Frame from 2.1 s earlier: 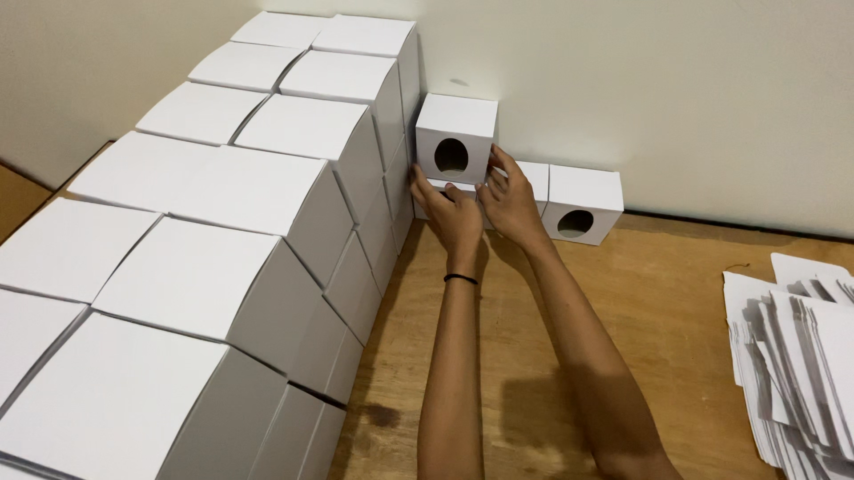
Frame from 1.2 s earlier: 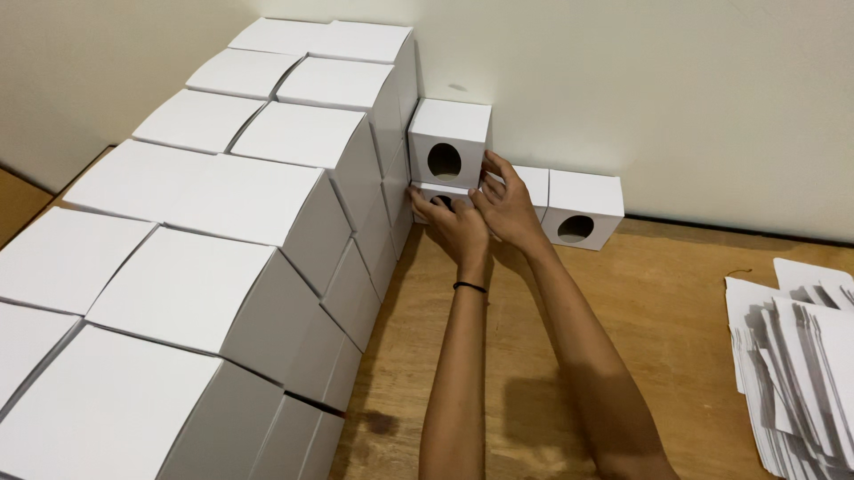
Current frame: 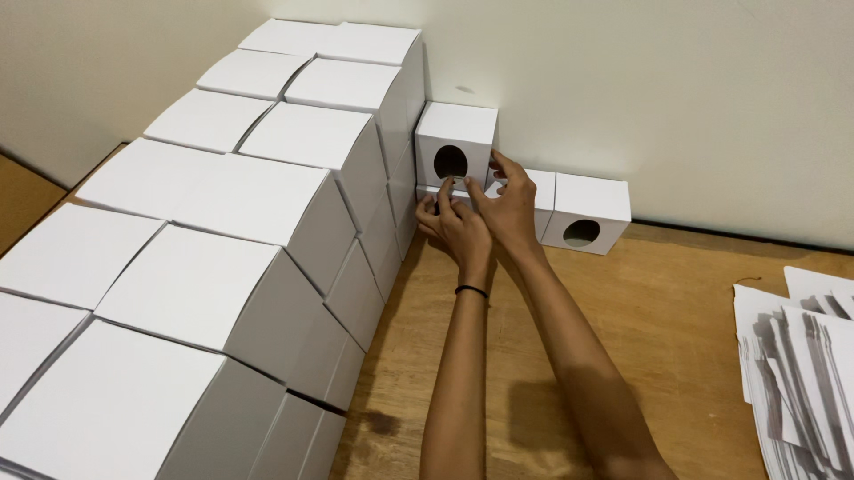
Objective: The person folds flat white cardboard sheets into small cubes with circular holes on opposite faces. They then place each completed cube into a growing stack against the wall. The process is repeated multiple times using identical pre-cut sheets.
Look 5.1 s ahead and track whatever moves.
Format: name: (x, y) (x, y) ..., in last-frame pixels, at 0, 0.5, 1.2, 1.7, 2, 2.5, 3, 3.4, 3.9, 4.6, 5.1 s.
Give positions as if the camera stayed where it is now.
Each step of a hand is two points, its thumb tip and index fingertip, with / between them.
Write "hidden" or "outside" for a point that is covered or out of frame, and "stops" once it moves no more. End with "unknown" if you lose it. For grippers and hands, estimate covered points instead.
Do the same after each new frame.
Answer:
white cardboard cube with round hole: (456, 145) (452, 151) (454, 151) (544, 183) stops
white pre-cut cardboard box sheet: (841, 379) (841, 379) (841, 379) (841, 379) (841, 379) (680, 292) (670, 285) (716, 286) (738, 283) (772, 341) outside
left hand: (457, 208)/(454, 184) (460, 210)/(454, 192) (464, 211)/(452, 195) (522, 192)/(539, 191) (584, 190)/(601, 194) (636, 251)/(632, 238) (622, 266)/(587, 236) (642, 255)/(580, 218) (610, 266)/(615, 257) (694, 383)/(679, 218) (714, 354)/(653, 219)
right hand: (467, 189)/(494, 159) (467, 195)/(493, 164) (470, 193)/(502, 162) (545, 173)/(528, 185) (609, 174)/(586, 186) (662, 247)/(685, 231) (652, 261)/(675, 255) (728, 254)/(709, 259) (748, 294)/(810, 258) (657, 366)/(696, 273) (770, 364)/(746, 267)

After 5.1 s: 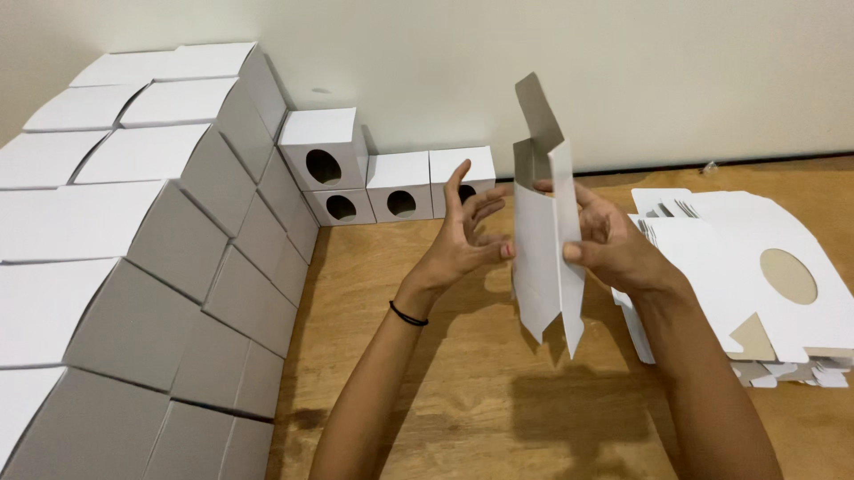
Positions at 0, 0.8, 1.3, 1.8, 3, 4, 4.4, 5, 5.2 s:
white pre-cut cardboard box sheet: (547, 233) (526, 203) (513, 192) (515, 198) (553, 166) (520, 176) (502, 190) (555, 176) (556, 175)
left hand: (518, 265)/(469, 170) (439, 186)/(462, 203) (500, 206)/(471, 190) (501, 200)/(481, 192) (523, 236)/(474, 186) (494, 211)/(437, 155) (477, 201)/(462, 183) (490, 270)/(488, 153) (521, 225)/(482, 149)
right hand: (555, 260)/(538, 191) (581, 192)/(570, 200) (563, 237)/(554, 175) (534, 254)/(533, 190) (562, 215)/(598, 175) (579, 200)/(576, 148) (622, 226)/(555, 166) (598, 207)/(596, 181) (604, 203)/(600, 230)

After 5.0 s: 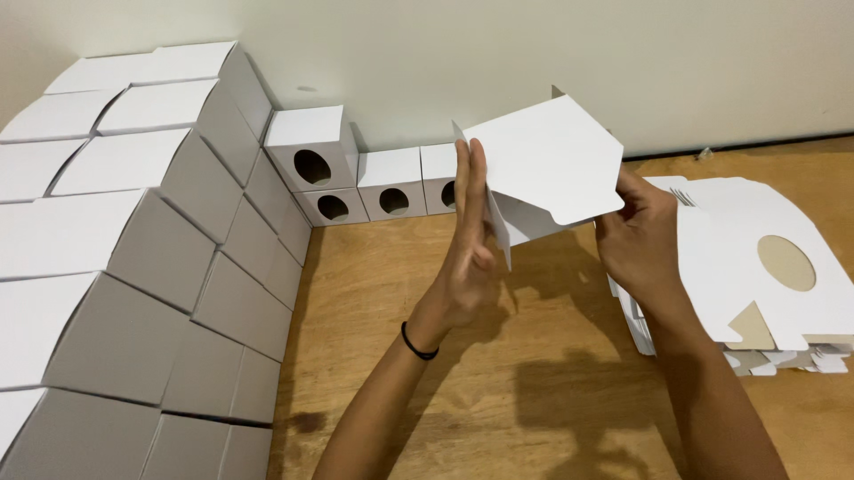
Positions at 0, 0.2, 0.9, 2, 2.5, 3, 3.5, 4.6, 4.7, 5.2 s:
white pre-cut cardboard box sheet: (543, 173) (542, 172) (525, 183) (517, 172) (525, 179) (533, 190) (539, 191) (580, 181) (578, 175) (530, 217)
left hand: (481, 271)/(476, 148) (512, 223)/(470, 144) (460, 207)/(450, 168) (490, 209)/(443, 159) (493, 209)/(476, 153) (504, 211)/(494, 164) (500, 211)/(490, 160) (553, 265)/(523, 221) (554, 255)/(518, 205) (513, 259)/(434, 126)
right hand: (593, 199)/(590, 172) (598, 194)/(595, 223) (557, 210)/(588, 145) (535, 221)/(558, 170) (555, 234)/(567, 187) (548, 234)/(564, 211) (568, 222)/(581, 150) (641, 188)/(589, 178) (638, 191)/(584, 167) (564, 261)/(580, 147)

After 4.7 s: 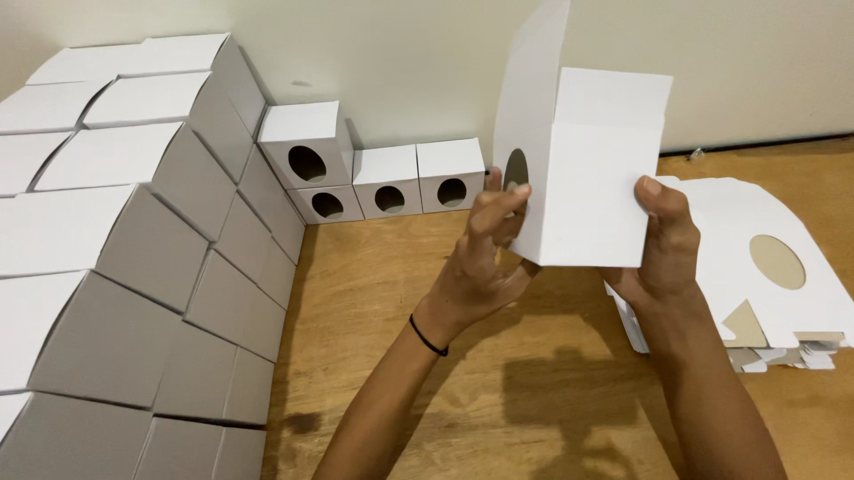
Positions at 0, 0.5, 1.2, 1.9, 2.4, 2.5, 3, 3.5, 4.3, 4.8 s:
white pre-cut cardboard box sheet: (580, 173) (533, 216) (515, 224) (516, 226) (501, 220) (496, 219) (518, 224) (514, 225) (536, 268) (532, 270)
left hand: (554, 254)/(521, 203) (516, 258)/(436, 123) (520, 272)/(438, 139) (528, 277)/(450, 135) (528, 286)/(451, 132) (521, 279)/(446, 131) (534, 278)/(447, 130) (526, 262)/(436, 131) (505, 288)/(510, 171) (508, 296)/(542, 216)
right hand: (641, 189)/(585, 166) (567, 260)/(584, 146) (540, 254)/(535, 206) (538, 270)/(533, 218) (546, 257)/(532, 231) (550, 262)/(536, 236) (536, 259)/(531, 261) (539, 257)/(536, 258) (577, 209)/(581, 171) (550, 246)/(543, 212)

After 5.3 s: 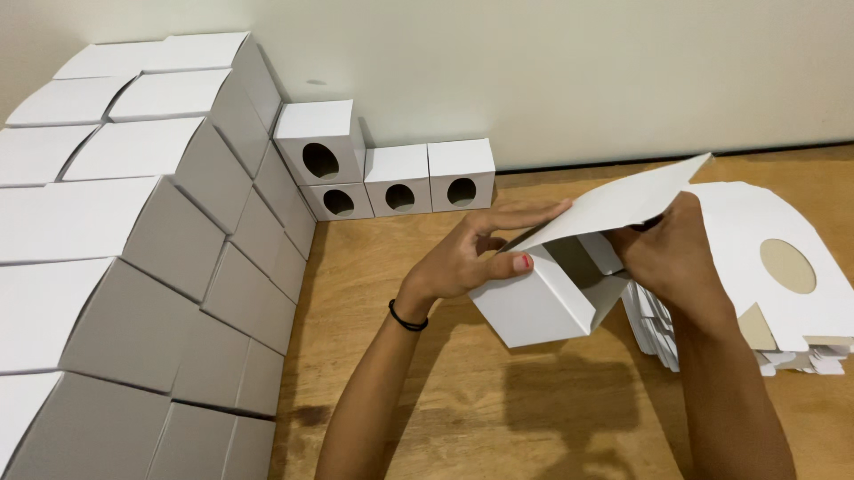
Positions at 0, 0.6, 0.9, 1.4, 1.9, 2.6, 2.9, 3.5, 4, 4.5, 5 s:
white pre-cut cardboard box sheet: (560, 264) (534, 238) (554, 236) (557, 224) (545, 240) (547, 248) (550, 245) (521, 228) (554, 229) (556, 240) (564, 245)
left hand: (539, 275)/(573, 215) (456, 211)/(516, 207) (479, 192)/(506, 204) (448, 187)/(496, 208) (500, 229)/(507, 190) (542, 234)/(540, 223) (511, 216)/(535, 221) (476, 177)/(487, 194) (540, 231)/(541, 214) (529, 217)/(538, 195) (513, 212)/(532, 172)
right hand: (579, 221)/(578, 225) (623, 251)/(587, 189) (602, 261)/(603, 174) (594, 267)/(618, 200) (644, 311)/(603, 186) (566, 230)/(568, 223) (609, 211)/(589, 218) (539, 286)/(526, 255) (574, 239)/(576, 224) (590, 210)/(579, 209) (578, 222)/(567, 206)

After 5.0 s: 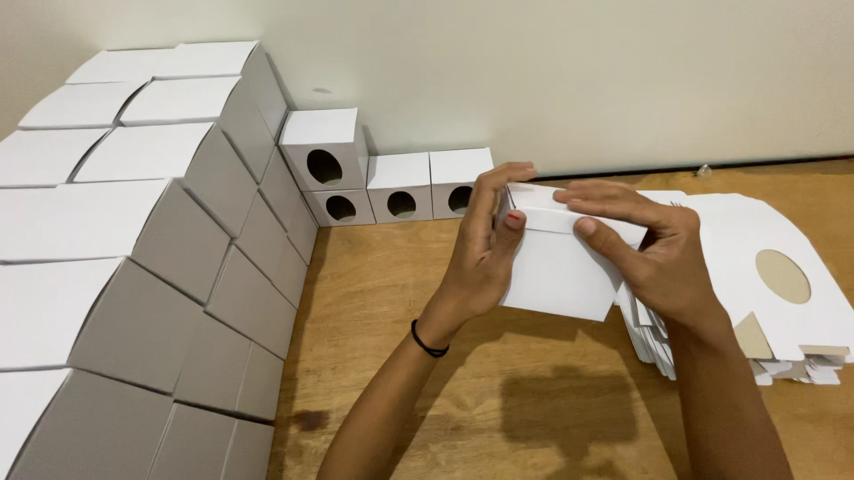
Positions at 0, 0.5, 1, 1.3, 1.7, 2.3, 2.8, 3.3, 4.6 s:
white pre-cut cardboard box sheet: (566, 251) (569, 251) (557, 246) (532, 240) (559, 179) (561, 184) (468, 152) (412, 149) (396, 143)
left hand: (517, 218)/(535, 180) (529, 226)/(544, 205) (519, 220)/(542, 221) (457, 190)/(487, 197) (579, 265)/(518, 176) (495, 198)/(478, 167) (432, 198)/(422, 166) (415, 202)/(386, 167) (404, 222)/(364, 186)
right hand: (579, 229)/(569, 213) (596, 226)/(577, 219) (583, 248)/(558, 217) (595, 260)/(586, 174) (576, 223)/(617, 161) (606, 210)/(567, 193) (497, 189)/(510, 154) (445, 177)/(452, 157) (412, 175)/(432, 144)

